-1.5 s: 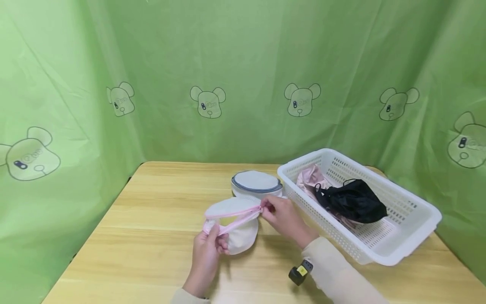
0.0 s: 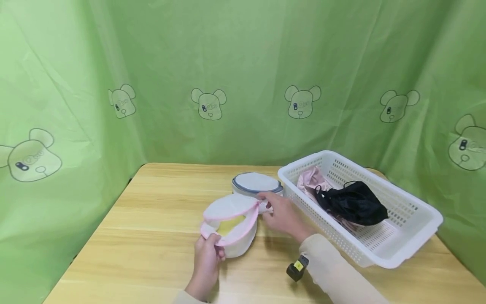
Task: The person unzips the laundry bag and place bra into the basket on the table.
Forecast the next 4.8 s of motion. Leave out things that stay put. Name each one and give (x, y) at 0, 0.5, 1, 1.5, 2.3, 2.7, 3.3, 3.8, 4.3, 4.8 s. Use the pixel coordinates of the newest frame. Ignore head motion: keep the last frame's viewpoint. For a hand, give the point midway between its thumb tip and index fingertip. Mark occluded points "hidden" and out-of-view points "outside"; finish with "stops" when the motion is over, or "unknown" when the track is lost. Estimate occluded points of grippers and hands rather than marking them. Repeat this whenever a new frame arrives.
yellow bra with black straps: (230, 225) (230, 225) (230, 225) (230, 225) (230, 225) (231, 232) (229, 239) (227, 230) (226, 230) (230, 229)
left hand: (232, 231) (238, 239) (239, 239) (239, 239) (238, 236) (238, 236) (229, 233) (221, 231) (232, 232) (231, 237)
right hand: (272, 203) (263, 207) (280, 191) (285, 189) (243, 219) (239, 231) (236, 232) (240, 227) (232, 233) (238, 230)

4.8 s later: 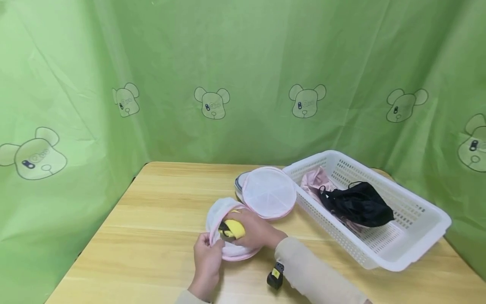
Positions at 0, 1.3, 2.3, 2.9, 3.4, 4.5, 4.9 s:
yellow bra with black straps: (232, 229) (237, 220) (237, 215) (243, 210) (253, 198) (283, 187) (299, 182)
right hand: (240, 230) (248, 222) (251, 210) (259, 202) (271, 188) (303, 181) (319, 177)

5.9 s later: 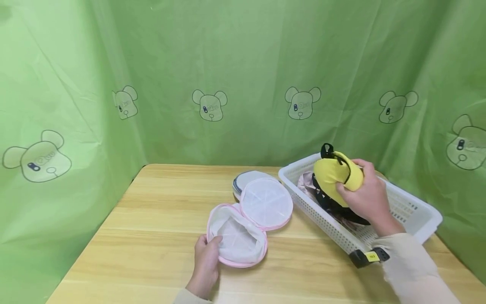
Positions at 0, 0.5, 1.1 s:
yellow bra with black straps: (336, 177) (355, 179) hidden
right hand: (355, 173) (373, 176) unknown

